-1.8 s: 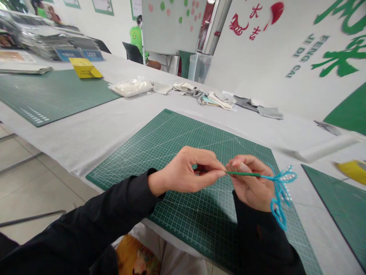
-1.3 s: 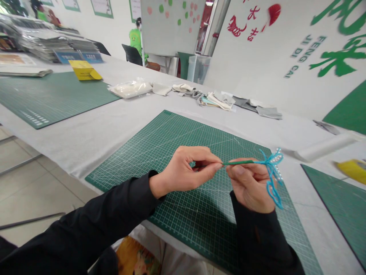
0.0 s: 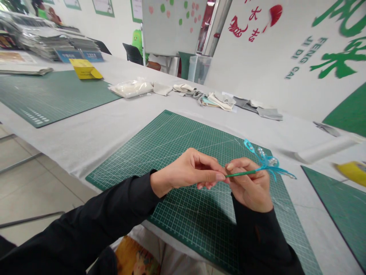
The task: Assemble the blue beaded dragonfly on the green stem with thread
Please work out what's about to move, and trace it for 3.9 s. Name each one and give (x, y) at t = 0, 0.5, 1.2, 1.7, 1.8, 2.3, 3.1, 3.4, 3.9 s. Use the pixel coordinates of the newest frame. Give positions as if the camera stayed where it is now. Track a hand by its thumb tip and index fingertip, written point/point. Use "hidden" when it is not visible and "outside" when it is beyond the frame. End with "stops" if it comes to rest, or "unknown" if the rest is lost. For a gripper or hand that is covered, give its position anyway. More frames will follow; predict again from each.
blue beaded dragonfly on green stem: (257, 170) (262, 179) (261, 174) (257, 162) (256, 161) (250, 157) (264, 178) (264, 180) (264, 185)
left hand: (227, 178)/(227, 181) (226, 184)/(229, 189) (227, 178)/(229, 181) (225, 170)/(227, 172) (225, 169)/(226, 171) (224, 169)/(224, 174) (225, 183)/(227, 190) (224, 182)/(228, 189) (225, 183)/(226, 192)
right hand: (232, 168)/(230, 168) (229, 173)/(226, 172) (231, 168)/(231, 167) (236, 169)/(235, 166) (234, 169)/(235, 166) (233, 166)/(234, 165) (234, 175)/(231, 173) (234, 174)/(232, 173) (232, 178)/(230, 176)

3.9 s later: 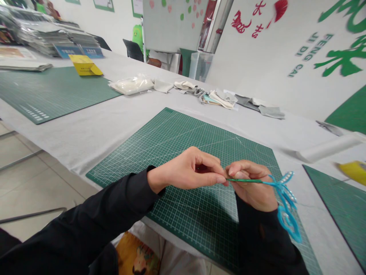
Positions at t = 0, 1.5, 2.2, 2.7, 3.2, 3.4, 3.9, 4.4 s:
blue beaded dragonfly on green stem: (267, 183) (264, 160) (271, 172) (273, 182) (274, 182) (273, 181) (271, 177) (263, 161)
left hand: (227, 181)/(228, 190) (227, 170)/(230, 174) (231, 182)/(232, 187) (227, 184)/(227, 191) (226, 180)/(229, 189) (226, 181)/(229, 188) (226, 178)/(227, 186) (224, 170)/(229, 173)
right hand: (234, 176)/(232, 174) (239, 167)/(237, 163) (241, 176)/(238, 173) (240, 176)/(238, 177) (240, 175)/(237, 175) (241, 173)/(238, 175) (241, 173)/(238, 173) (240, 167)/(236, 163)

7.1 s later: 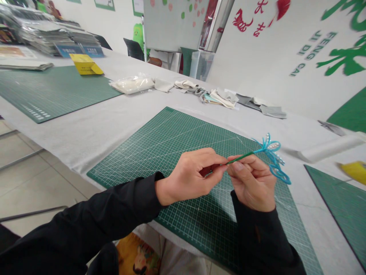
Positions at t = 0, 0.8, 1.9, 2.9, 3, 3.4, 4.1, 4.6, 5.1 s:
blue beaded dragonfly on green stem: (257, 151) (249, 152) (246, 147) (245, 148) (245, 148) (242, 147) (244, 154) (262, 159) (272, 179)
left hand: (226, 167)/(232, 167) (227, 172)/(230, 176) (232, 170)/(229, 170) (228, 167)/(227, 171) (227, 167)/(228, 170) (225, 164)/(226, 167) (226, 171)/(228, 179) (234, 177)/(226, 183) (232, 184)/(234, 190)
right hand: (235, 164)/(234, 163) (231, 166)/(230, 163) (234, 163)/(235, 161) (232, 162)/(231, 162) (231, 162)/(231, 162) (228, 161)/(229, 160) (231, 169)/(227, 167) (234, 167)/(230, 164) (236, 175)/(232, 174)

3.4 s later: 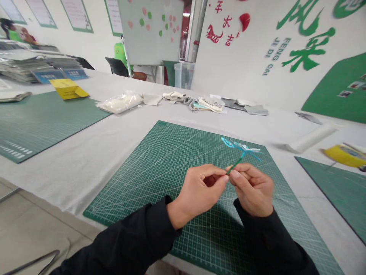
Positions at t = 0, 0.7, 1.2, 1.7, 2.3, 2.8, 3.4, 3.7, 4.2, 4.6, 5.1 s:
blue beaded dragonfly on green stem: (241, 157) (246, 167) (264, 171) (276, 188) (281, 199) (282, 205) (280, 197) (279, 193) (279, 194) (282, 201) (281, 196)
left hand: (229, 178)/(231, 181) (233, 187)/(236, 195) (242, 194)/(235, 199) (241, 201)/(244, 206) (244, 206)/(244, 211) (246, 213)/(245, 221) (247, 212)/(245, 216) (244, 207)/(244, 210) (243, 206)/(243, 209) (244, 210)/(244, 214) (243, 207)/(245, 210)
right hand: (231, 173)/(231, 171) (237, 183)/(232, 181) (238, 180)/(235, 178) (242, 188)/(238, 187) (247, 194)/(242, 192) (243, 197)/(238, 199) (240, 192)/(238, 193) (244, 190)/(241, 188) stops

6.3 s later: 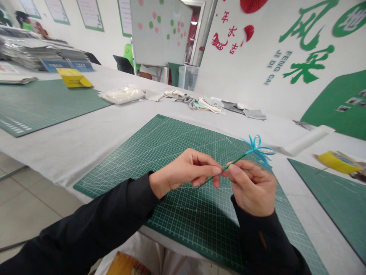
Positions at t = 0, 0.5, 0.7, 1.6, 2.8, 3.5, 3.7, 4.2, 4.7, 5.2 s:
blue beaded dragonfly on green stem: (246, 154) (247, 149) (245, 148) (248, 150) (241, 149) (246, 150) (247, 151) (246, 152) (243, 152) (238, 147)
left hand: (224, 171)/(226, 176) (224, 170)/(226, 176) (225, 169)/(226, 175) (226, 169)/(225, 172) (222, 169)/(224, 172) (224, 168)/(222, 170) (223, 168)/(222, 171) (218, 167)/(222, 171) (220, 173)/(222, 176) (223, 167)/(221, 169)
right hand: (229, 167)/(230, 166) (232, 168)/(230, 162) (230, 166)/(229, 162) (229, 164)/(231, 162) (228, 165)/(226, 163) (226, 164)/(226, 165) (225, 163)/(226, 164) (224, 163)/(226, 164) (224, 169)/(224, 170) (221, 164)/(222, 163)

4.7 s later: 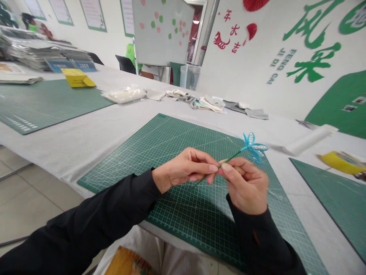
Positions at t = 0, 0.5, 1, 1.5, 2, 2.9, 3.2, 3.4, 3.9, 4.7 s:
blue beaded dragonfly on green stem: (242, 150) (237, 145) (233, 137) (238, 144) (246, 153) (251, 164) (250, 161) (250, 161) (244, 152) (236, 138)
left hand: (219, 169)/(221, 173) (222, 164)/(220, 166) (217, 156)/(216, 158) (219, 164)/(220, 168) (224, 173)/(225, 176) (221, 181)/(225, 185) (221, 178)/(223, 182) (222, 179)/(222, 182) (222, 171)/(222, 173) (221, 160)/(218, 163)
right hand: (223, 166)/(223, 167) (220, 161)/(221, 161) (217, 152)/(216, 153) (222, 161)/(221, 160) (226, 162)/(222, 159) (226, 166)/(223, 165) (227, 164)/(224, 165) (226, 164)/(223, 164) (228, 161)/(223, 159) (224, 160)/(222, 154)

